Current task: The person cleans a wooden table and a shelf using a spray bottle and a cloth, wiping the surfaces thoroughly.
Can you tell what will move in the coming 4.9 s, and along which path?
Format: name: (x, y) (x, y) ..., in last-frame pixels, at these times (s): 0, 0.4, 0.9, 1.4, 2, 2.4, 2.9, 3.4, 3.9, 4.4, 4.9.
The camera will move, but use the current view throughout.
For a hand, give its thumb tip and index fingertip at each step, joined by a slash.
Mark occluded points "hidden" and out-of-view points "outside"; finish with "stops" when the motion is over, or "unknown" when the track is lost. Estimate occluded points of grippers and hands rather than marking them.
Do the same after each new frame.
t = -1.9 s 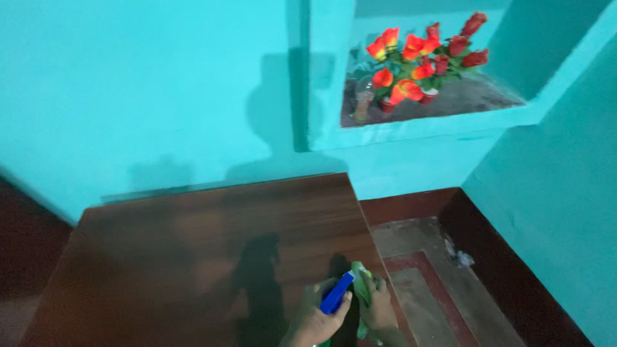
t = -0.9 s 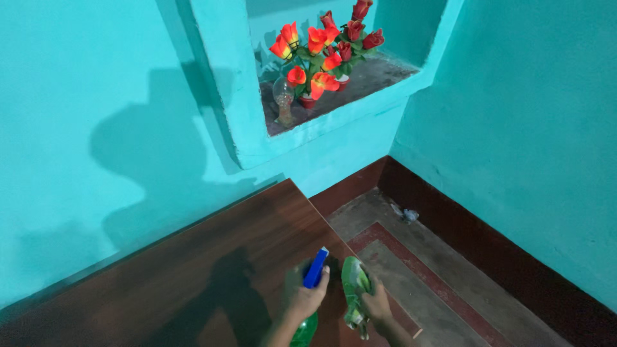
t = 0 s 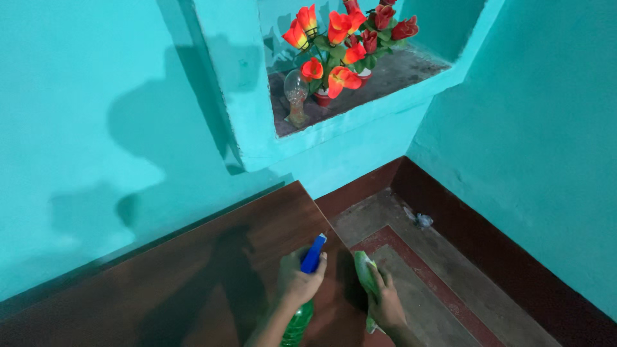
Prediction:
green spray bottle with blue nozzle: (302, 294) (297, 285) (289, 273) (284, 264) (275, 262) (273, 261) (273, 262) (272, 260) (271, 254) (271, 252) (271, 258)
green and white cloth: (368, 282) (363, 274) (351, 262) (341, 258) (333, 280) (326, 270) (317, 259) (311, 247) (312, 234) (321, 230) (330, 241)
left hand: (325, 253)/(317, 254) (317, 242)/(310, 247) (308, 227)/(304, 237) (300, 216)/(299, 227) (286, 220)/(285, 228) (281, 226)/(282, 232) (282, 235)/(284, 238) (282, 236)/(285, 239) (280, 235)/(280, 236) stops
right hand: (372, 294)/(371, 265) (367, 286)/(365, 255) (356, 275)/(349, 243) (348, 270)/(338, 244) (335, 307)/(325, 281) (330, 289)/(318, 273) (315, 272)/(307, 256) (308, 260)/(300, 242) (306, 244)/(302, 225) (315, 237)/(319, 217) (318, 253)/(328, 229)

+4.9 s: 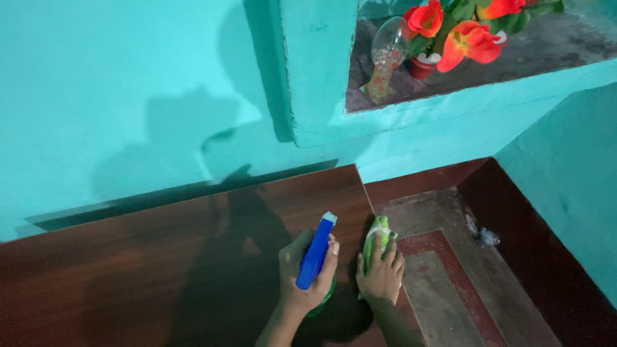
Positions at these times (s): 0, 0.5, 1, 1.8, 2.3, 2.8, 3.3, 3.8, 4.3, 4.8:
green spray bottle with blue nozzle: (316, 272) (317, 274) (314, 276) (293, 308) outside outside outside outside outside outside
green and white cloth: (379, 247) (383, 259) (357, 271) (355, 285) (339, 292) (281, 310) outside outside outside outside
left hand: (334, 242)/(334, 247) (334, 241)/(336, 245) (334, 241)/(332, 245) (313, 266)/(311, 270) (250, 331)/(246, 333) outside outside outside outside outside
right hand: (361, 255)/(380, 232) (368, 271)/(386, 247) (351, 297)/(349, 265) (353, 306)/(346, 275) (339, 313)/(334, 278) (282, 328)/(271, 294) outside/(230, 335) outside outside outside

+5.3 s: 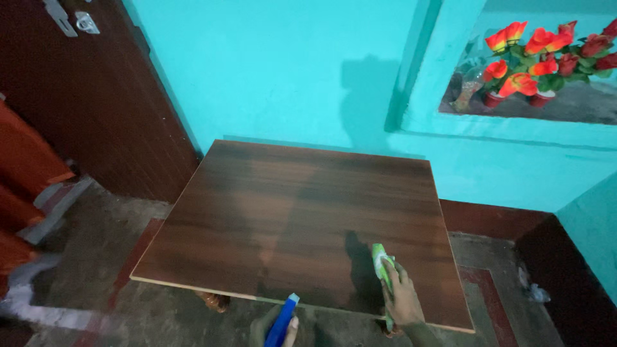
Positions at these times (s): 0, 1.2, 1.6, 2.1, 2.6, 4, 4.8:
green spray bottle with blue nozzle: (281, 330) (435, 318) (486, 317) (510, 278) (553, 244) (612, 170) outside
green and white cloth: (384, 274) (473, 275) (505, 270) (513, 247) (552, 228) outside outside
left hand: (307, 305)/(304, 305) (431, 284)/(430, 282) (479, 282)/(476, 283) (504, 253)/(485, 243) (553, 212)/(544, 215) (608, 143)/(601, 144) outside
right hand: (384, 286)/(385, 259) (473, 288)/(474, 260) (506, 280)/(505, 254) (513, 257)/(513, 231) (550, 240)/(556, 214) (616, 179)/(607, 160) outside

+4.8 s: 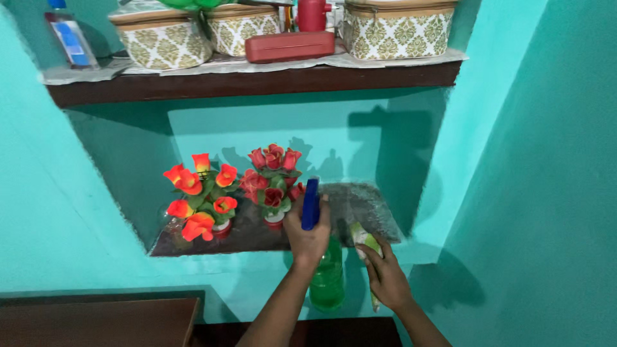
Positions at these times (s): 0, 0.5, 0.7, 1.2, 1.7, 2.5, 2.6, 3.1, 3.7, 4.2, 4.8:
green spray bottle with blue nozzle: (321, 251) (346, 202) (347, 196) (346, 188) (347, 185) (345, 194) stops
green and white cloth: (368, 251) (368, 241) (368, 236) (365, 238) (366, 239) (364, 242) (360, 244) (327, 267) (299, 303) (290, 322) (280, 346)
left hand: (324, 198)/(321, 207) (334, 168)/(332, 172) (335, 166)/(333, 171) (338, 153)/(326, 153) (348, 176)/(332, 159) (346, 217)/(338, 195) (345, 226)/(337, 203) (309, 273)/(300, 245) (278, 328)/(269, 289) (266, 346)/(255, 305) outside/(234, 340)
right hand: (368, 259)/(358, 243) (367, 252)/(358, 237) (368, 251)/(359, 233) (365, 248)/(359, 233) (364, 251)/(358, 235) (358, 249)/(355, 233) (354, 252)/(352, 236) (322, 274)/(318, 256) (295, 307)/(291, 285) (287, 325)/(281, 301) outside/(270, 324)

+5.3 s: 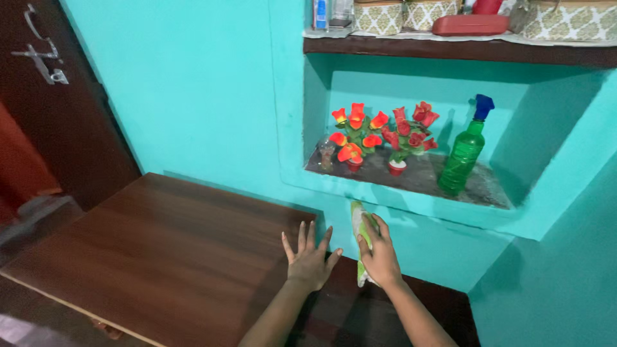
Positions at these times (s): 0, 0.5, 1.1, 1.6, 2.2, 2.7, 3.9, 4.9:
green and white cloth: (362, 237) (307, 242) (253, 252) (259, 250) (262, 251) (234, 242) (229, 271) (235, 268)
left hand: (341, 252)/(328, 227) (292, 258)/(284, 232) (247, 252)/(246, 237) (253, 252)/(248, 240) (259, 251)/(247, 248) (229, 243)/(221, 229) (216, 256)/(232, 248) (212, 260)/(219, 244)
right hand: (360, 238)/(364, 215) (306, 241)/(316, 218) (254, 250)/(267, 224) (261, 245)/(264, 220) (272, 241)/(271, 211) (252, 228)/(253, 218) (222, 225)/(232, 219) (260, 261)/(251, 253)

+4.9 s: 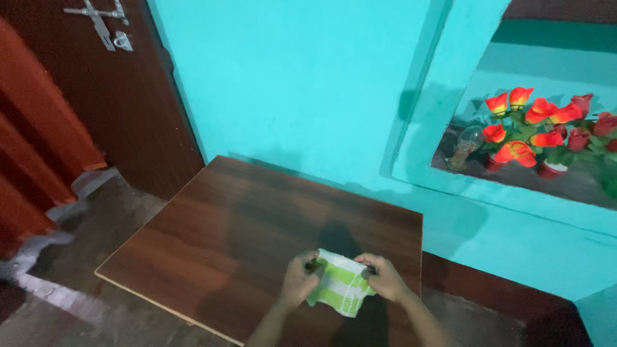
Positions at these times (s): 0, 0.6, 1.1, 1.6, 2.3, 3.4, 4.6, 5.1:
green and white cloth: (340, 282) (341, 304) (325, 292) (323, 273) (328, 262) (307, 255) (324, 232) (316, 213)
left hand: (317, 273)/(320, 254) (320, 281)/(321, 268) (325, 267)/(330, 259) (341, 286)/(331, 261) (337, 270)/(346, 250) (323, 256)/(319, 237) (342, 238)/(347, 224) (332, 219)/(337, 205)
right hand: (366, 275)/(354, 265) (363, 298)/(353, 292) (350, 305)/(347, 302) (359, 291)/(366, 276) (359, 284)/(368, 270) (350, 269)/(359, 257) (345, 250)/(354, 237) (339, 237)/(353, 226)

